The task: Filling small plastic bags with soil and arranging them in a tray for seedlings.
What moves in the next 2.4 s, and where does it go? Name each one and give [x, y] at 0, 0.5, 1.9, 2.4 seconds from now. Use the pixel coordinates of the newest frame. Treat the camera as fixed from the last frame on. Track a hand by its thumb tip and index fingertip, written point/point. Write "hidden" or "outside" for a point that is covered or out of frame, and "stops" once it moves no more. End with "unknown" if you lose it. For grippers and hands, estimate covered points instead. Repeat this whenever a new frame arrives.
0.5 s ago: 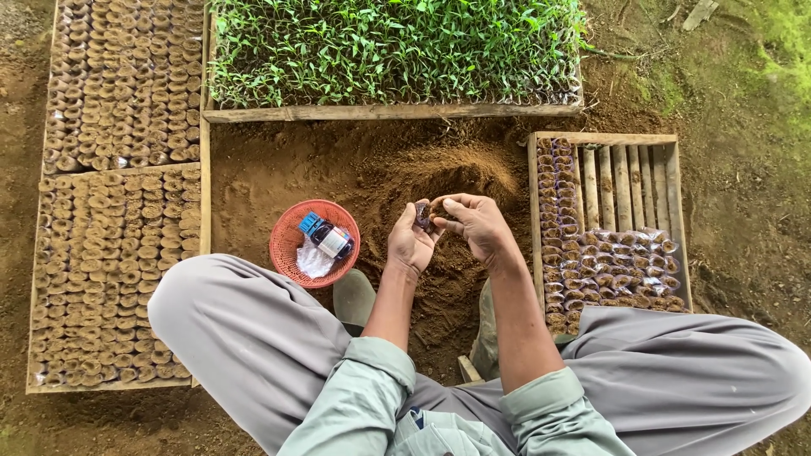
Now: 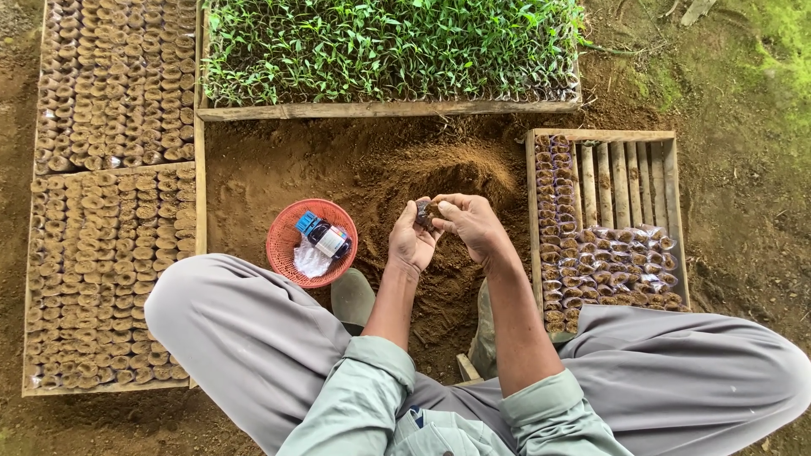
left hand: [408, 201]/[422, 199] [410, 200]/[426, 198] [406, 200]/[412, 213] [421, 201]/[426, 202]
right hand: [444, 204]/[437, 197] [432, 223]/[428, 218] [431, 212]/[433, 213] [435, 220]/[436, 216]

